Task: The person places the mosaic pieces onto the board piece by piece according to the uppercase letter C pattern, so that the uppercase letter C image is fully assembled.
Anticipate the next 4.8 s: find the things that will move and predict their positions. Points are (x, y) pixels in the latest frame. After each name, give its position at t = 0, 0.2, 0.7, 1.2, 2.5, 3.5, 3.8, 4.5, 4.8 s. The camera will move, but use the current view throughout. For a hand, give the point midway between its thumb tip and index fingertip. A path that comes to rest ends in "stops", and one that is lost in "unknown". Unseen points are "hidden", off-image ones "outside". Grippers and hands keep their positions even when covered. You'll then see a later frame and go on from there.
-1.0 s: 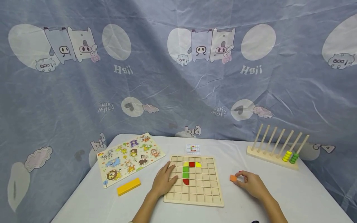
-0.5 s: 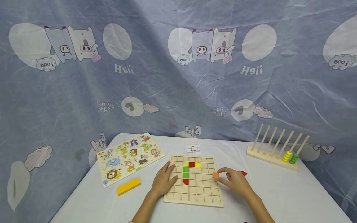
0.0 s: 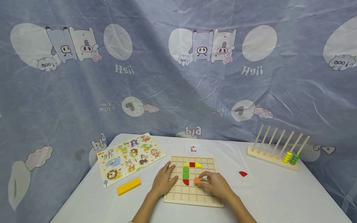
red quarter-circle mosaic piece: (243, 174) (243, 174) (243, 174) (243, 174) (243, 173) (238, 176) (235, 178) stops
right hand: (202, 182) (199, 183) (197, 183) (204, 177) (246, 174) (243, 178) (241, 181) (239, 178) (237, 177)

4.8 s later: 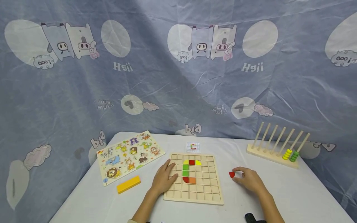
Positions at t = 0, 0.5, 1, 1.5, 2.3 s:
red quarter-circle mosaic piece: (232, 175) (232, 175) (230, 175) (219, 171) (201, 179)
right hand: (237, 175) (234, 176) (232, 176) (221, 172) (202, 181)

